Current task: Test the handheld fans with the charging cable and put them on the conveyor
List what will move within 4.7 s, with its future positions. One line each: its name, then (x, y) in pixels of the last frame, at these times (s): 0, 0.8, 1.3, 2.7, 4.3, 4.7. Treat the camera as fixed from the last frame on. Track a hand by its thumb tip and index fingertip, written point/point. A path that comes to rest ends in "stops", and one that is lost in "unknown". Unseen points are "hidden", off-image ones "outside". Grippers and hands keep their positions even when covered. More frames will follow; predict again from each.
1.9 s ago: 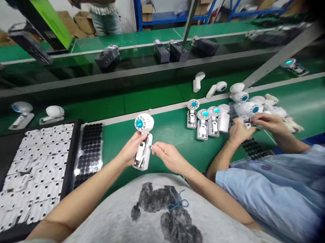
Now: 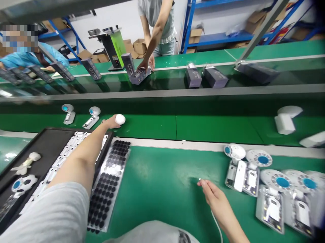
white charging cable: (200, 181) outside outside (185, 235) (199, 192) (201, 200)
white handheld fan: (117, 122) (196, 232) outside outside (219, 169) (219, 169)
white handheld fan: (92, 117) (92, 117) (92, 117) (92, 117) hidden (158, 139)
left hand: (123, 117)/(122, 117) (197, 218)/(195, 211) outside/(195, 228) (193, 213)/(186, 213) unknown
right hand: (201, 180)/(198, 186) (196, 221)/(185, 214) (204, 234)/(190, 226) (186, 237)/outside (201, 189)/(199, 200) (206, 200)/(197, 206)

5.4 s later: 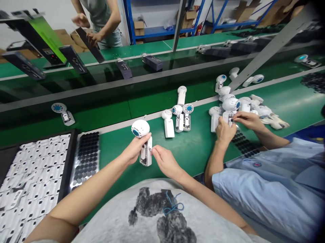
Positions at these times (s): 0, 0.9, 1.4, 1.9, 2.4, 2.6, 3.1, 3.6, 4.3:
white charging cable: (152, 150) (152, 155) (156, 148) (155, 147) (154, 146) (154, 144) (152, 149) (155, 156) (163, 165)
white handheld fan: (144, 142) (145, 151) (141, 130) (154, 127) stops
white handheld fan: (63, 113) (63, 113) (63, 113) (84, 105) (100, 105) (120, 112) (142, 141) (146, 154) (87, 194)
left hand: (153, 134)/(150, 139) (155, 145)/(152, 144) (146, 124)/(145, 126) (101, 102)/(90, 103) (104, 102)/(107, 104) (124, 111)/(127, 115) (152, 135)/(149, 142) (156, 149)/(154, 146) (132, 163)/(132, 157)
right hand: (153, 149)/(153, 157) (152, 155)/(152, 163) (158, 147)/(157, 154) (157, 144)/(157, 152) (154, 142)/(155, 151) (155, 142)/(154, 150) (153, 148)/(153, 156) (154, 157)/(156, 165) (155, 168)/(158, 169)

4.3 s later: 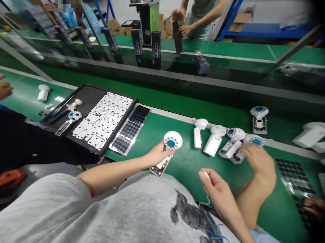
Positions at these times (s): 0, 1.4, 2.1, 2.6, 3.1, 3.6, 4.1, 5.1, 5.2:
white charging cable: (207, 175) (136, 129) (138, 129) (139, 130) (136, 118) (143, 136) (171, 159) (150, 147) (147, 150)
white handheld fan: (166, 153) (109, 118) (110, 117) (111, 116) (106, 112) (84, 111) hidden (63, 133) hidden
round black sticker: hidden hidden hidden (135, 130) (131, 118) (134, 131) (145, 144) (129, 137) (127, 139)
left hand: (176, 152)/(175, 146) (123, 122)/(124, 123) (123, 122)/(123, 123) (122, 121)/(123, 122) (119, 117)/(120, 118) (120, 117)/(128, 118) (122, 122)/(141, 129) (136, 122)/(147, 125) (134, 122)/(145, 125)
right hand: (197, 172)/(196, 174) (134, 129)/(133, 127) (134, 131)/(135, 129) (134, 130)/(136, 130) (130, 116)/(134, 121) (134, 129)/(137, 130) (151, 141)/(147, 144) (133, 138)/(129, 139) (131, 141)/(127, 140)

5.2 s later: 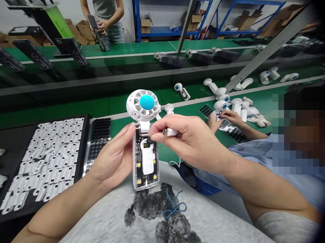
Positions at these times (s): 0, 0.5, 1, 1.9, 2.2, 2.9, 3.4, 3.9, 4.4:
white charging cable: (171, 132) (167, 136) (162, 137) (164, 137) (165, 138) (169, 129) (160, 135) (173, 136) (174, 127)
white handheld fan: (145, 142) (144, 139) (143, 139) (143, 136) (142, 135) (143, 136) (143, 132) (143, 131) (157, 116)
round black sticker: (149, 137) (146, 143) (145, 143) (144, 143) (144, 144) (146, 144) (146, 142) (145, 131) (155, 119)
left hand: (137, 125)/(146, 123) (134, 123)/(144, 120) (135, 124)/(145, 121) (134, 123)/(143, 122) (133, 126)/(141, 123) (134, 123)/(144, 122) (134, 124)/(138, 123) (132, 117)/(147, 118) (153, 112)/(157, 114)
right hand: (154, 136)/(150, 138) (153, 138)/(147, 141) (150, 138)/(145, 142) (148, 140)/(148, 144) (148, 141)/(149, 146) (148, 131)/(156, 124) (142, 139)/(148, 122) (169, 134)/(156, 122) (174, 128)/(168, 119)

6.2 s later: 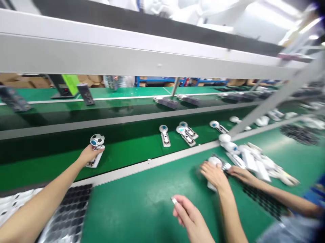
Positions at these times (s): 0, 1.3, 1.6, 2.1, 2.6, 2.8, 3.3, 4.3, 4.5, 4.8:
white charging cable: (174, 201) outside outside outside outside outside (87, 242) hidden hidden hidden
right hand: (183, 181)/(178, 179) outside outside outside outside outside outside unknown

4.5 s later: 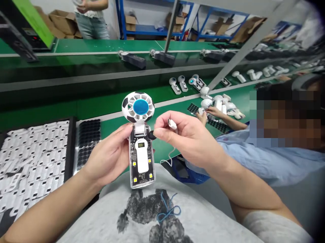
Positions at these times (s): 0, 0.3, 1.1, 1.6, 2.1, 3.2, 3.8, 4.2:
white charging cable: (173, 124) (196, 127) (177, 128) (170, 131) (168, 134) (175, 132) (183, 139) (188, 132)
soccer-pattern handheld fan: (140, 140) (158, 138) (154, 128) (151, 130) (150, 133) (145, 133) (161, 128) (174, 118)
round black sticker: (152, 135) (173, 136) (158, 138) (154, 140) (152, 144) (146, 143) (158, 130) (173, 118)
left hand: (133, 126)/(145, 125) (149, 121)/(163, 122) (143, 117)/(158, 114) (141, 119)/(156, 116) (140, 121)/(154, 118) (135, 120)/(151, 118) (156, 112)/(168, 113) (180, 117)/(178, 112)
right hand: (154, 130)/(157, 133) (173, 131)/(176, 136) (161, 132)/(161, 137) (158, 134)/(158, 141) (155, 137)/(155, 142) (147, 139)/(164, 135) (176, 97)/(167, 105) (181, 99)/(175, 101)

